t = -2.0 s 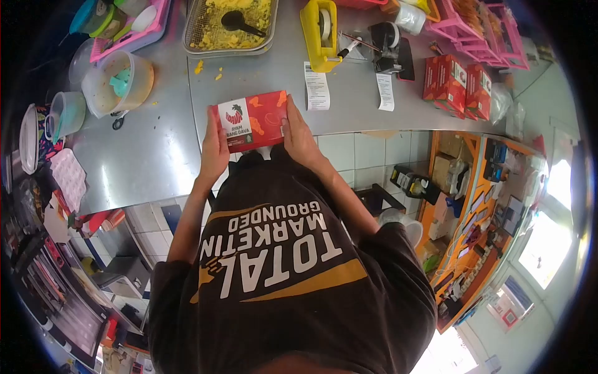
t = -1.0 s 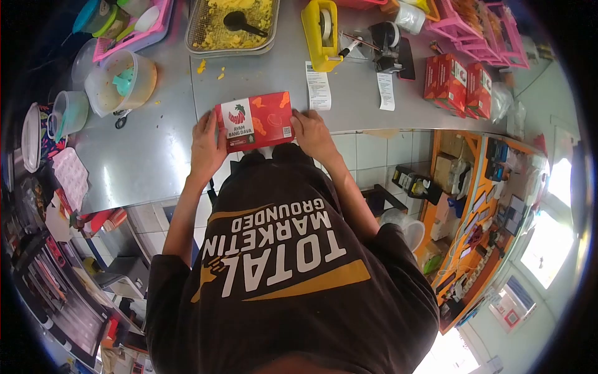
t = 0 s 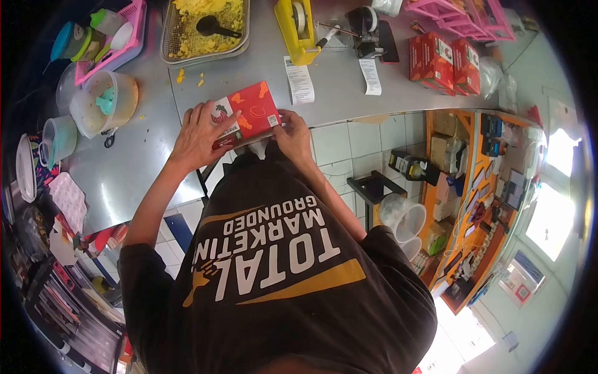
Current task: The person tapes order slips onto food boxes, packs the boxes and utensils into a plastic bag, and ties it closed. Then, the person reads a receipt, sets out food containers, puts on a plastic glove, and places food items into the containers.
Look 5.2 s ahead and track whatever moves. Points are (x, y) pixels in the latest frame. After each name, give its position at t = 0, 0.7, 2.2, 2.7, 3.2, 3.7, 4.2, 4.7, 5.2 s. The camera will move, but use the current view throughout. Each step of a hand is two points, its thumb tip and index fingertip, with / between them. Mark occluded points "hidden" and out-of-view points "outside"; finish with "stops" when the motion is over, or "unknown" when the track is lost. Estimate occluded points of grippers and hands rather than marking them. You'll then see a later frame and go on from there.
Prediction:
red food box: (246, 114) (243, 113) (251, 103) (235, 114) (445, 53) (439, 59) hidden hidden hidden
red food box: hidden hidden hidden hidden hidden (61, 245) (63, 233) (76, 246) (96, 215)
left hand: (227, 143)/(239, 110) (243, 138)/(258, 114) (247, 130)/(236, 95) (250, 137)/(215, 106) (243, 140)/(213, 130) (90, 218)/(92, 228) (71, 244)/(77, 241) (87, 260)/(85, 259) (114, 231)/(115, 222)
right hand: (273, 126)/(280, 112) (306, 41)/(307, 45) (256, 128)/(261, 124) (260, 127)/(230, 100) (445, 51)/(466, 52) (401, 54)/(411, 49) (205, 127)/(200, 121) (185, 119)/(184, 109) (112, 177)/(107, 163)

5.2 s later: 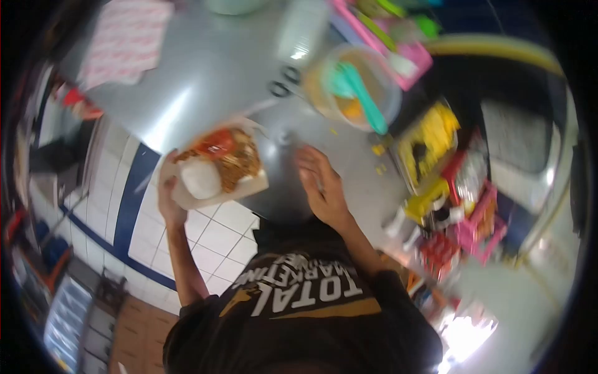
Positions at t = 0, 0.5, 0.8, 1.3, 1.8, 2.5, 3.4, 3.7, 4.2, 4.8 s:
red food box: (215, 166) (394, 235) (397, 238) (394, 240) (397, 246) (396, 255) (391, 244) (390, 247) (388, 243) (389, 239)
left hand: (171, 176)/(172, 157) (372, 207)/(369, 190) (376, 208)/(374, 192) (368, 202)/(370, 191) (396, 219)/(395, 213) (413, 225)/(406, 213) (364, 220)/(373, 204) (382, 227)/(373, 216) (380, 222)/(373, 221) (368, 221)/(366, 212)
right hand: (302, 171)/(307, 147) (399, 224)/(395, 220) (409, 222)/(403, 223) (397, 229)/(395, 225) (407, 223)/(410, 212) (415, 225)/(418, 217) (388, 239)/(396, 226) (402, 234)/(398, 224) (395, 232)/(388, 227) (394, 228)/(392, 220)

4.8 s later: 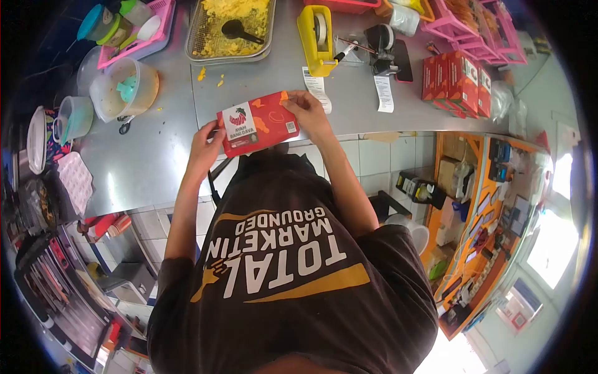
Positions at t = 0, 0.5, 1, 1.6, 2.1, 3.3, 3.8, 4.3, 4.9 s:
white order slip: (317, 89) (317, 89) (317, 89) (317, 89) (317, 89) (294, 110) (262, 116) stops
left hand: (223, 130)/(224, 124) (244, 151)/(250, 109) (248, 144)/(259, 110) (255, 141)/(266, 114) (253, 138)/(265, 113) (276, 122)/(271, 112) (247, 116)/(249, 113) (249, 119)/(251, 116) (248, 116)/(245, 114)
right hand: (282, 104)/(282, 99) (289, 144)/(296, 138) (281, 131)/(297, 118) (328, 78)/(333, 72) (333, 68)/(328, 67) (304, 107)/(326, 96) (276, 103)/(298, 88) (296, 94)/(298, 94) (279, 111)/(308, 92)

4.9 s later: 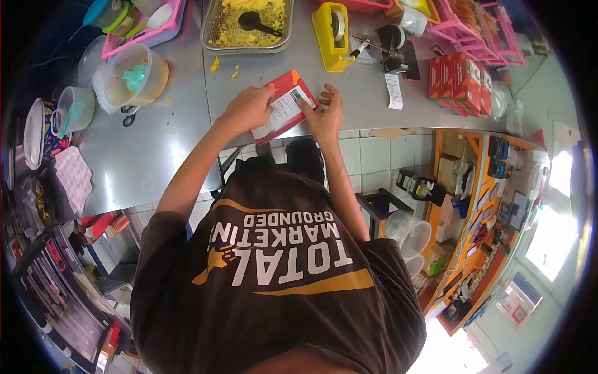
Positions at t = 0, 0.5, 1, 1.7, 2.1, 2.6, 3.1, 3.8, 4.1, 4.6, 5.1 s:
red food box: (275, 107) (274, 105) (274, 105) (273, 104) (274, 102) (274, 104) (277, 104) (281, 102) (288, 105) (384, 107) hidden
white order slip: (282, 111) (284, 109) (285, 108) (286, 108) (286, 108) (281, 112) (283, 111) (282, 114) (287, 110) (393, 113) hidden
left hand: (268, 107)/(265, 105) (285, 134)/(277, 112) (279, 130)/(277, 109) (278, 129)/(277, 107) (277, 130)/(277, 108) (270, 134)/(265, 107) (269, 136)/(267, 109) (276, 132)/(273, 102) (299, 132)/(273, 110) (396, 111)/(389, 90) (520, 121)/(523, 111)
right hand: (299, 103)/(327, 85) (300, 105)/(330, 88) (305, 112)/(308, 110) (285, 124)/(291, 127) (291, 125)/(294, 124) (345, 51)/(344, 53) (345, 72)/(347, 70) (290, 87)/(300, 68) (421, 104)/(424, 97) (517, 137)/(516, 135) (550, 180)/(549, 181)

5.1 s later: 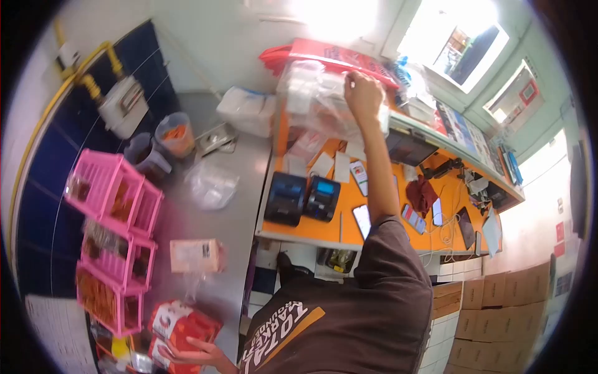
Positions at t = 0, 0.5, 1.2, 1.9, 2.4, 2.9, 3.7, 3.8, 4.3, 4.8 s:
clear plastic bag: hidden (337, 91) (331, 55) (353, 34) (381, 166) (403, 333) outside outside outside outside
left hand: (185, 339)/(166, 341) (243, 202)/(234, 188) (331, 91)/(334, 68) (286, 57)/(324, 41) (363, 185)/(373, 182) (392, 346)/(387, 345) outside outside outside outside
right hand: (348, 78)/(350, 78) (338, 80)/(341, 80) (344, 36)/(344, 37) outside (440, 145)/(437, 142) (402, 310)/(393, 311) outside outside outside outside

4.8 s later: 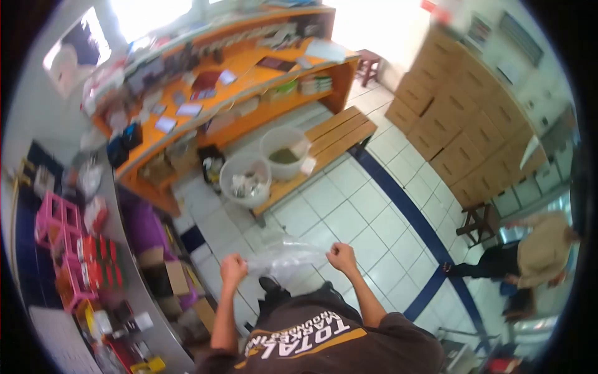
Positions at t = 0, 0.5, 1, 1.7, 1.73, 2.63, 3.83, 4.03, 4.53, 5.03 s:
clear plastic bag: (285, 259) (371, 278) (402, 285) (320, 275) (317, 275) (310, 274) (229, 225) (235, 233) (229, 189) (245, 189)
left hand: (243, 262)/(241, 265) (346, 259)/(349, 254) (390, 260)/(390, 261) (307, 283)/(305, 285) (306, 283)/(305, 287) (302, 290)/(301, 288) (204, 241)/(199, 231) (198, 238)/(195, 232) (192, 230)/(190, 228) (208, 207)/(207, 204)
right hand: (328, 254)/(333, 255) (385, 270)/(379, 266) (427, 274)/(424, 266) (350, 295)/(348, 301) (351, 297)/(348, 304) (346, 321)/(343, 325) (240, 213)/(226, 204) (251, 215)/(239, 216) (263, 157)/(262, 152) (245, 149)/(245, 147)

